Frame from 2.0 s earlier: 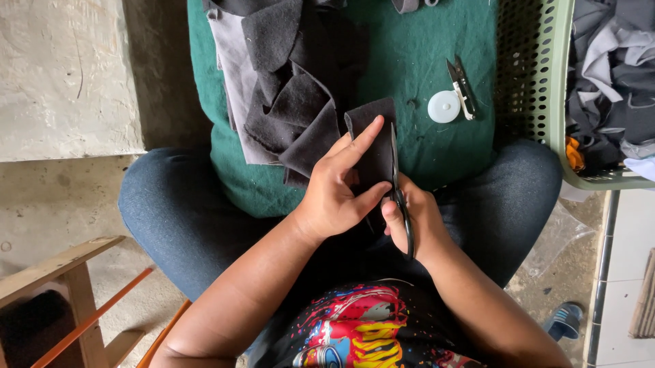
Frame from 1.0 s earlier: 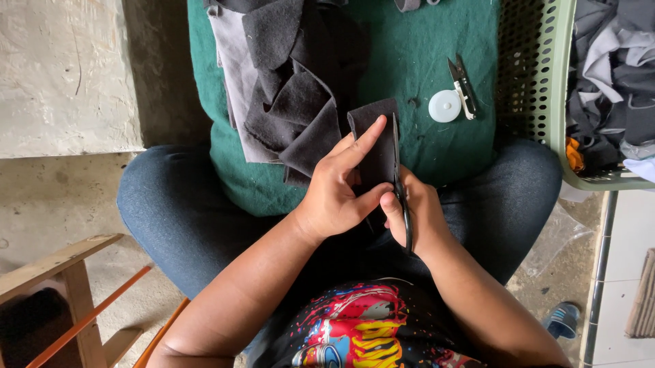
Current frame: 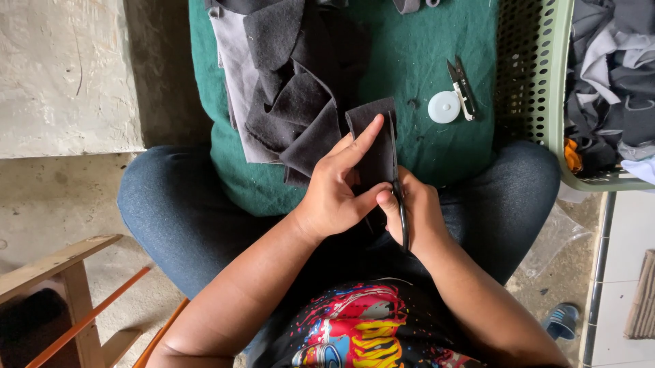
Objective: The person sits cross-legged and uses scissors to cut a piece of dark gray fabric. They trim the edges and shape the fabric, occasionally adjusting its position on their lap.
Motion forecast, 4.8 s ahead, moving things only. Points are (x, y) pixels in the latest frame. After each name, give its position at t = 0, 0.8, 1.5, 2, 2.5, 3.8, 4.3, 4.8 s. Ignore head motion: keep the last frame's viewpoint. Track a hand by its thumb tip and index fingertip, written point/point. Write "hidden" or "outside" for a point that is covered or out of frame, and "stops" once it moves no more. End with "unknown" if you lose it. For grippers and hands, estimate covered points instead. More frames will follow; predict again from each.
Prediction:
black-handled scissors: (396, 185) (396, 184) (399, 188) (405, 176) (406, 176) (454, 161) (441, 146) (483, 142)
dark gray fabric rectangle: (375, 143) (373, 143) (374, 144) (380, 153) (381, 154) (378, 155) (401, 184) (404, 170)
left hand: (386, 186)/(376, 122) (385, 183)/(373, 122) (385, 185)/(374, 121) (391, 195)/(385, 128) (390, 196)/(385, 130) (389, 195)/(381, 126) (394, 219)/(416, 195) (377, 172)/(384, 145)
right hand: (377, 192)/(382, 188) (377, 187)/(381, 188) (388, 200)/(378, 192) (392, 186)/(385, 185) (386, 181)/(386, 181) (429, 165)/(428, 140) (403, 178)/(408, 133) (432, 172)/(446, 121)

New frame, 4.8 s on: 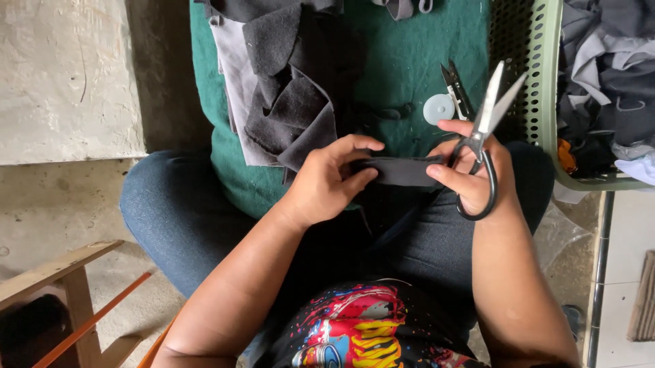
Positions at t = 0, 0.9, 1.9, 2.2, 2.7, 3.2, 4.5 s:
black-handled scissors: (477, 142) (477, 143) outside outside (501, 113) (508, 111) (531, 119)
dark gray fabric rectangle: (401, 171) (392, 159) outside stops
thin dark fabric trimming: (387, 113) (387, 113) hidden hidden hidden (412, 115) (464, 123)
left hand: (374, 173)/(381, 146) (357, 150)/(352, 128) outside outside (378, 126)/(391, 110) (406, 121)/(413, 117) (339, 140)/(338, 140)
right hand: (428, 172)/(441, 123) (428, 160)/(453, 121) outside outside (463, 117)/(482, 89) (476, 108)/(498, 86) (517, 101)/(540, 90)

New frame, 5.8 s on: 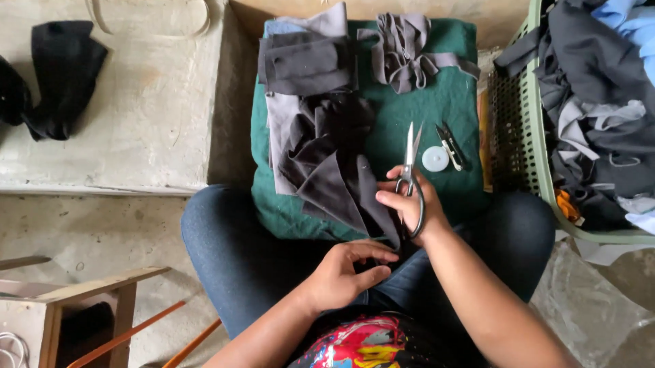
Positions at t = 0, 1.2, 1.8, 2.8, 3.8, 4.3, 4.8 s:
black-handled scissors: (408, 174) (414, 185) (407, 193) (419, 181) (388, 199) (417, 196) (406, 203)
dark gray fabric piece: (375, 204) (352, 189) (353, 190) (325, 174) (383, 225) (383, 223) (376, 225)
left hand: (389, 270)/(398, 259) (317, 180)/(342, 169) (318, 171)/(340, 160) (295, 172)/(320, 152) (376, 219)/(386, 229) (377, 221)/(374, 220) (373, 214)/(369, 205)
right hand: (379, 196)/(388, 178) (381, 203)/(392, 173) (370, 219)/(382, 186) (394, 188)/(393, 180) (377, 213)/(367, 207) (384, 216)/(384, 185) (378, 227)/(374, 196)

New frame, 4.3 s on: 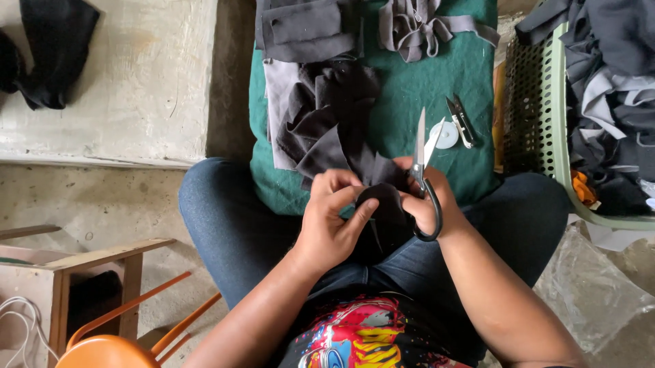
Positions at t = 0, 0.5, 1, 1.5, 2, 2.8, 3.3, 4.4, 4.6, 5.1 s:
black-handled scissors: (420, 174) (407, 182) (422, 171) (421, 176) (423, 174) (429, 161) (451, 154) stops
dark gray fabric piece: (381, 202) (373, 204) (372, 197) (372, 196) (375, 199) (379, 199) (384, 193) (380, 187) (373, 189) (382, 190)
left hand: (373, 200)/(371, 198) (371, 193)/(366, 183) (372, 195)/(359, 181) (370, 195)/(358, 176) (371, 194)/(367, 186) (374, 199)/(369, 194) (364, 201)/(355, 175) (359, 195)/(348, 181) (349, 185)/(343, 168) (361, 203)/(356, 199)
right hand: (383, 195)/(385, 162) (376, 206)/(374, 174) (384, 195)/(392, 160) (380, 199)/(386, 166) (383, 194)/(390, 164) (388, 189)/(398, 153) (402, 169)/(423, 140) (407, 169)/(431, 141) (401, 170)/(423, 140) (407, 166)/(429, 141)

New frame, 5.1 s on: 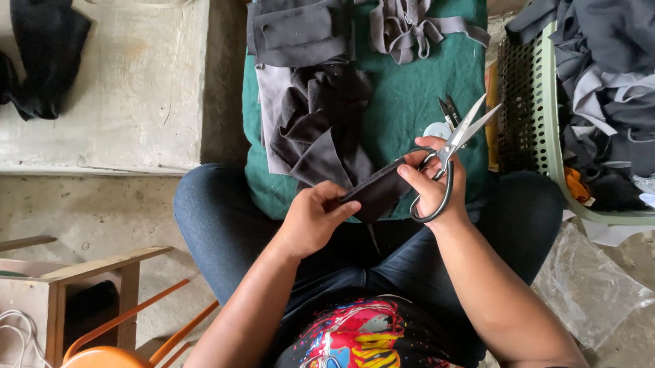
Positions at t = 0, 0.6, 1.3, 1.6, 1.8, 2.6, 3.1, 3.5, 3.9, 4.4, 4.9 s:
black-handled scissors: (446, 153) (433, 155) (437, 151) (407, 160) (396, 167) (415, 163) (417, 165) (416, 165) (414, 161) (408, 166) (409, 164)
dark gray fabric piece: (377, 191) (365, 187) (363, 183) (359, 186) (357, 203) (360, 184) (361, 185) (361, 189) (364, 197) (360, 189) (363, 195)
left hand: (356, 205)/(351, 200) (332, 184)/(338, 173) (346, 186)/(343, 174) (348, 192)/(349, 174) (351, 208)/(363, 187) (357, 191)/(358, 179) (365, 196)/(363, 181) (354, 188)/(359, 185) (339, 193)/(366, 187) (344, 193)/(360, 188) (336, 199)/(365, 191)
right hand: (401, 166)/(423, 140) (390, 169)/(409, 140) (390, 161)/(412, 134) (364, 185)/(380, 148) (361, 193)/(368, 163) (376, 187)/(387, 151) (373, 186)/(387, 151) (374, 191)/(387, 146) (377, 185)/(387, 147) (371, 193)/(379, 155) (376, 192)/(381, 155)

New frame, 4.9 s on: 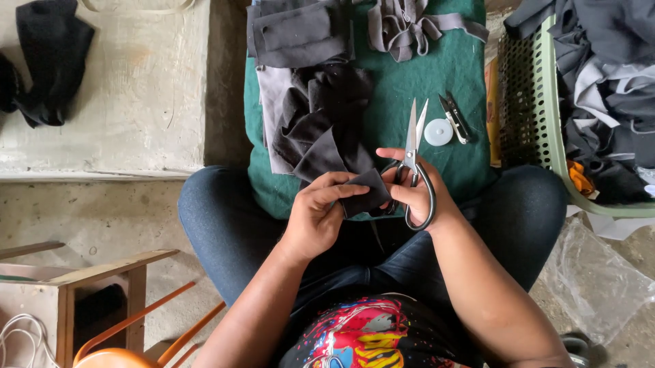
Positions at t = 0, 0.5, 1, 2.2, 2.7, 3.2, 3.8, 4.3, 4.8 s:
black-handled scissors: (410, 162) (411, 162) (403, 169) (419, 166) (423, 156) (415, 166) (422, 163) (419, 184) (413, 185)
dark gray fabric piece: (365, 192) (360, 194) (371, 203) (369, 193) (357, 174) (369, 177) (353, 173) stops
left hand: (339, 197)/(367, 188) (335, 206)/(365, 181) (366, 201)/(369, 186) (361, 193)/(361, 175) (350, 182)/(353, 173) (361, 183)/(362, 171) (351, 180)/(345, 172) (357, 184)/(350, 174) (357, 183)/(350, 174)
right hand: (379, 189)/(383, 153) (376, 194)/(380, 153) (376, 205)/(372, 160) (378, 189)/(386, 153) (392, 166)/(390, 149) (377, 197)/(384, 154) (379, 191)/(392, 146) (370, 191)/(397, 157) (369, 186)/(389, 159)

